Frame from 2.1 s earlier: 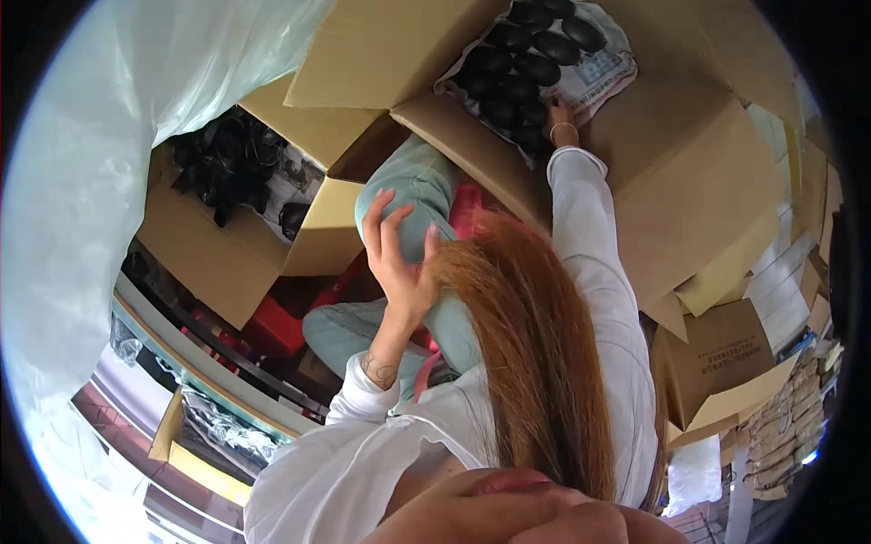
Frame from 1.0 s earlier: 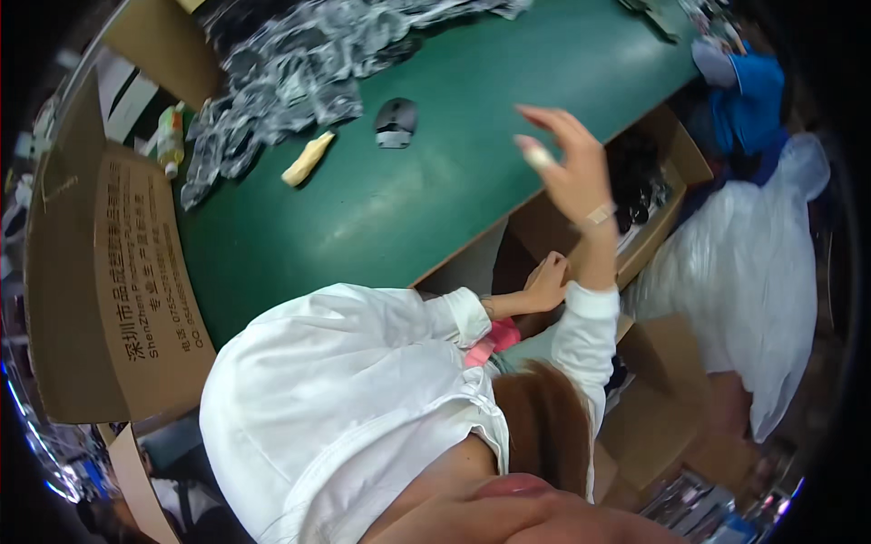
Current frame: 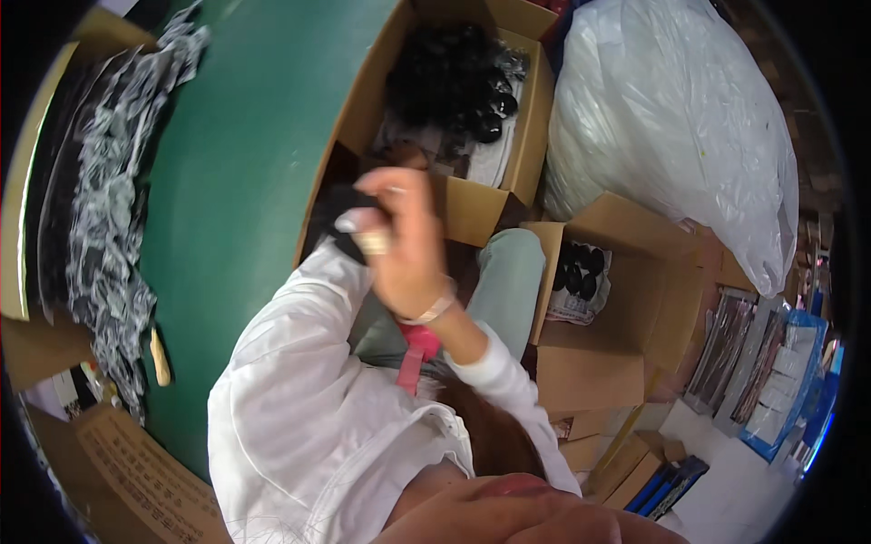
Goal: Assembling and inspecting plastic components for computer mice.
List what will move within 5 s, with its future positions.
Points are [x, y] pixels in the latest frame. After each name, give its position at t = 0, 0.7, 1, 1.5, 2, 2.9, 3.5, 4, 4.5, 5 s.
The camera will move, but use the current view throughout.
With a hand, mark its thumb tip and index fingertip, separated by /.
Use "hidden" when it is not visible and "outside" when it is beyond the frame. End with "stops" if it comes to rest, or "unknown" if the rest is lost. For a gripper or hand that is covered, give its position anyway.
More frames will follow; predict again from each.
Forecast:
black mouse button cover: [348, 222] [551, 264] [571, 301] [565, 405] [537, 422] [496, 374] [508, 397] [496, 386] [514, 374] [511, 372]
black mouse body shell: hidden [405, 128] [487, 194] [502, 349] [475, 396] [480, 385] [522, 369] [502, 361] [521, 355] [516, 355]
left hand: [466, 212]/[441, 193] [419, 133]/[410, 127] [469, 196]/[461, 162] [499, 342]/[513, 299] [509, 369]/[512, 372] [503, 336]/[506, 353] [504, 370]/[523, 345] [497, 365]/[507, 331] [509, 361]/[519, 331] [508, 352]/[509, 331]
right hand: [354, 218]/[362, 184] [549, 286]/[565, 256] [562, 314]/[584, 283] [530, 414]/[582, 378] [505, 412]/[537, 398] [470, 361]/[504, 331] [471, 384]/[470, 391] [480, 414]/[501, 412] [521, 356]/[524, 342] [518, 356]/[521, 343]

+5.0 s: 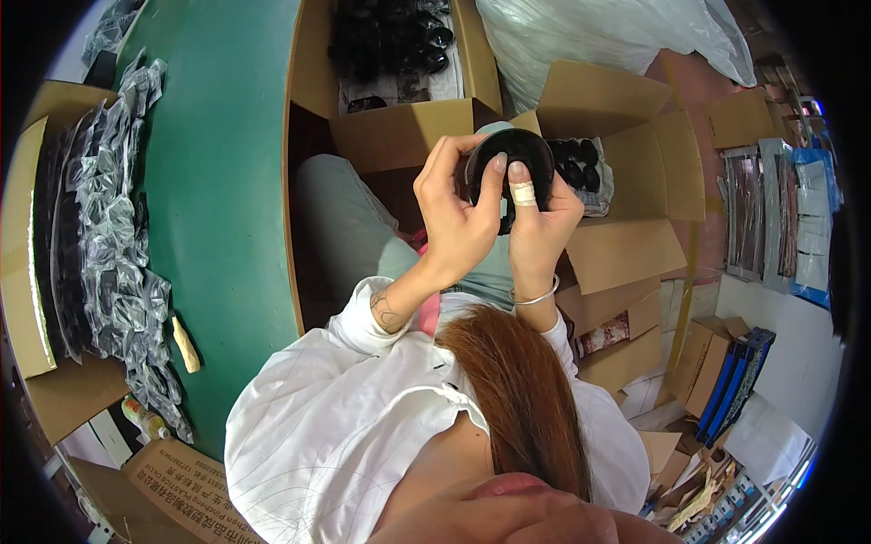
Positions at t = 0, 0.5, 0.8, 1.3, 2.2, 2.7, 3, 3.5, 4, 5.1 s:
black mouse button cover: [510, 182] [502, 178] [506, 177] [505, 171] [497, 166] [491, 164] [487, 160] [501, 181] [502, 183] [494, 164]
black mouse body shell: [510, 171] [502, 167] [506, 168] [504, 161] [496, 157] [491, 156] [486, 152] [503, 172] [503, 179] [480, 155]
left hand: [499, 167]/[491, 148] [502, 161]/[497, 142] [511, 165]/[507, 144] [504, 158]/[500, 143] [499, 149]/[498, 140] [492, 148]/[491, 142] [489, 145]/[486, 135] [519, 173]/[518, 142] [518, 178]/[524, 156] [481, 141]/[469, 126]
right hand: [511, 169]/[513, 165] [509, 165]/[511, 156] [517, 166]/[515, 154] [521, 158]/[515, 156] [512, 157]/[512, 159] [502, 156]/[506, 161] [495, 153]/[498, 157] [497, 166]/[503, 164] [503, 176]/[501, 159] [502, 168]/[508, 166]

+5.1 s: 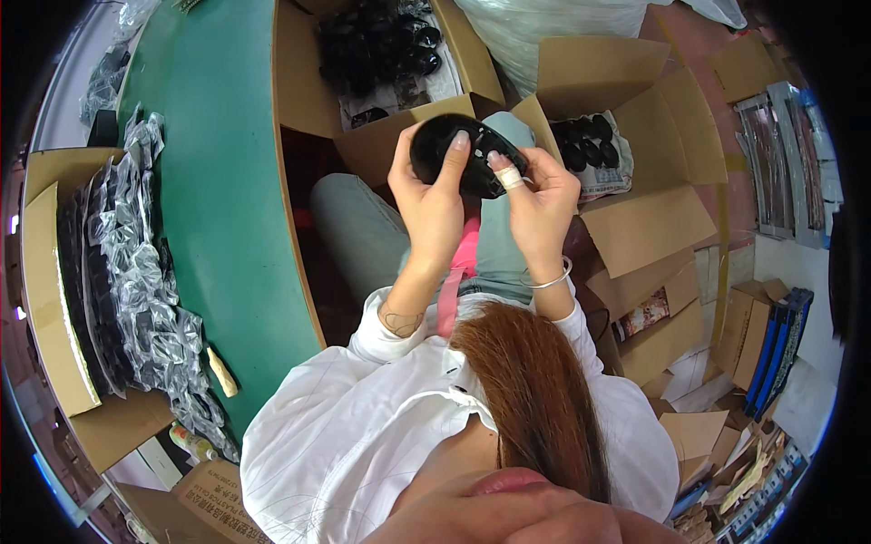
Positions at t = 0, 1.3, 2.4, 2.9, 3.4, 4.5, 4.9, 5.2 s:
black mouse button cover: [483, 162] [475, 166] [497, 184] [492, 187] [502, 184] [487, 174] stops
black mouse body shell: [467, 155] [462, 161] [492, 176] [487, 177] [499, 174] [485, 165] stops
left hand: [462, 142]/[448, 128] [450, 139]/[447, 138] [479, 161]/[477, 154] [485, 159]/[480, 151] [492, 161]/[486, 150] [477, 154]/[471, 143] [482, 155]/[470, 141] [484, 147]/[472, 126]
right hand: [493, 163]/[501, 160] [491, 165]/[500, 181] [493, 163]/[511, 180] [495, 162]/[507, 162] [508, 157]/[514, 157] [486, 157]/[496, 162] stops

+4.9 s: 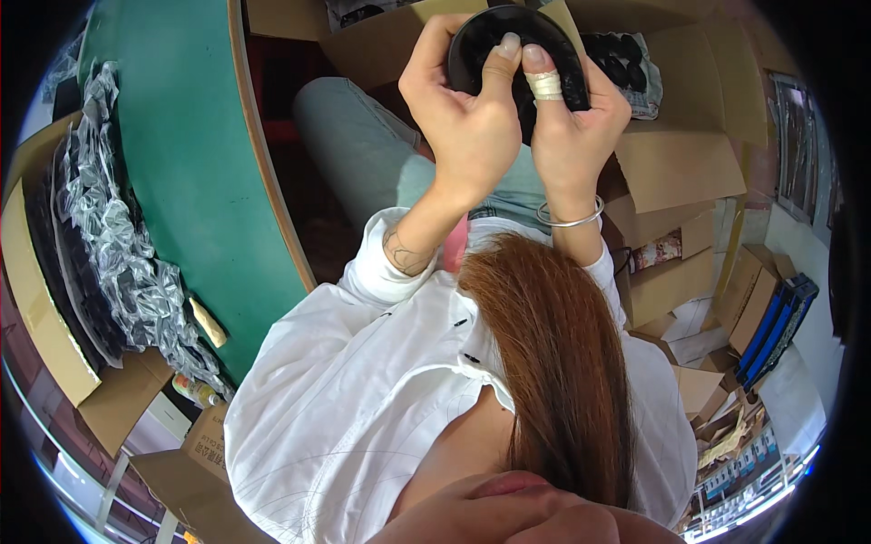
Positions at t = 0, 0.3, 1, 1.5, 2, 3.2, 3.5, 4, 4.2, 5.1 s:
black mouse button cover: [521, 79] [525, 77] [549, 89] [554, 96] [553, 98] [547, 89] [542, 87] [527, 89] [528, 79] [551, 110]
black mouse body shell: [519, 65] [523, 64] [551, 77] [555, 88] [554, 91] [550, 76] [545, 75] [523, 73] [520, 61] [548, 106]
left hand: [519, 50]/[502, 29] [522, 40]/[505, 12] [541, 56]/[533, 12] [577, 86]/[578, 53] [568, 89]/[573, 59] [570, 81]/[562, 33] [550, 64]/[551, 33] [499, 38]/[520, 27] [502, 33]/[506, 8] [537, 98]/[528, 48]
right hand: [524, 52]/[532, 70] [526, 53]/[534, 69] [543, 57]/[556, 43] [545, 77]/[553, 65] [545, 85]/[546, 74] [546, 66]/[561, 58] [542, 70]/[558, 58] [518, 89]/[546, 49] [537, 118]/[564, 77] [588, 123]/[619, 89]

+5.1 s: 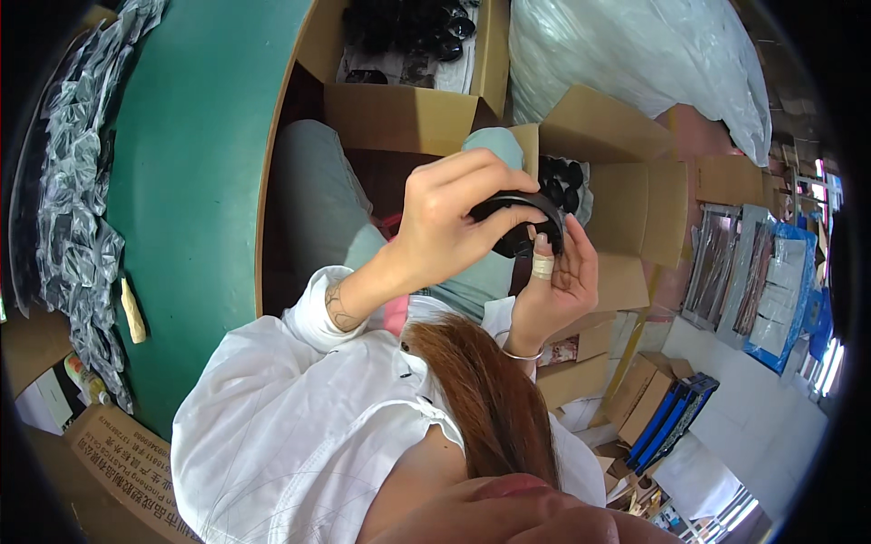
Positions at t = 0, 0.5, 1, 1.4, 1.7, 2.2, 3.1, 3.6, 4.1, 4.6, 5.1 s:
black mouse button cover: [519, 226] [531, 229] [539, 248] [539, 240] [534, 233] [508, 212] [507, 217] [501, 214] [521, 220] [512, 208] [514, 215]
black mouse body shell: [517, 222] [529, 224] [539, 249] [539, 243] [534, 235] [507, 201] [505, 209] [500, 207] [523, 211] [510, 200] [514, 208]
left hand: [514, 216]/[528, 183] [533, 222]/[553, 195] [553, 262]/[575, 245] [548, 251]/[572, 234] [539, 237]/[559, 218] [524, 195]/[528, 182] [515, 196]/[517, 191] [505, 189]/[511, 180] [522, 201]/[522, 180] [505, 189]/[508, 171] [506, 196]/[516, 178]
right hand: [538, 240]/[568, 219] [524, 231]/[545, 208] [532, 255]/[552, 229] [533, 238]/[546, 216] [526, 230]/[531, 209] [513, 204]/[513, 192] [520, 207]/[521, 211] [513, 201]/[515, 199] [529, 206]/[532, 210] [519, 203]/[528, 203] [518, 203]/[521, 207]

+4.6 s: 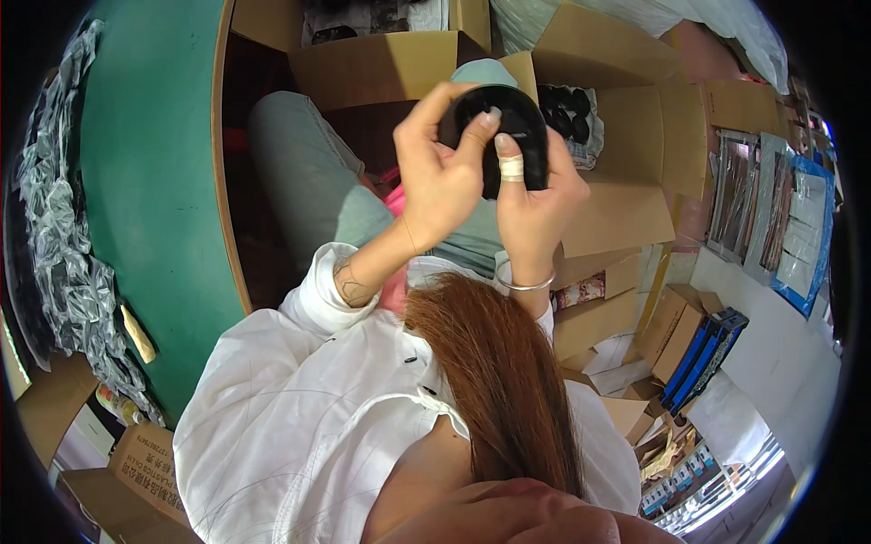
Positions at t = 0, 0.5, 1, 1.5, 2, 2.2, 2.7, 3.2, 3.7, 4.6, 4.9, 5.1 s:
black mouse button cover: [504, 146] [507, 154] [535, 173] [546, 204] [529, 155] [507, 148] [531, 150] [542, 133] [548, 123] [574, 121] [566, 126] [555, 115]
black mouse body shell: [499, 136] [506, 144] [529, 173] [542, 204] [523, 157] [505, 141] [523, 143] [532, 127] [538, 121] [567, 117] [551, 106] [552, 112]
left hand: [490, 124]/[491, 102] [493, 131]/[501, 109] [504, 166]/[536, 147] [512, 204]/[560, 181] [507, 157]/[536, 133] [498, 128]/[510, 108] [510, 142]/[510, 124] [535, 129]/[530, 121] [537, 120]/[539, 108] [565, 129]/[565, 110] [558, 139]/[554, 75] [540, 142]/[584, 86]
right hand: [512, 138]/[524, 137] [510, 139]/[515, 143] [521, 174]/[533, 158] [533, 196]/[544, 178] [519, 163]/[534, 140] [506, 156]/[519, 139] [543, 158]/[554, 150] [554, 146]/[558, 145] [557, 138]/[558, 137] [585, 147]/[595, 138] [578, 158]/[601, 143] [586, 150]/[580, 136]

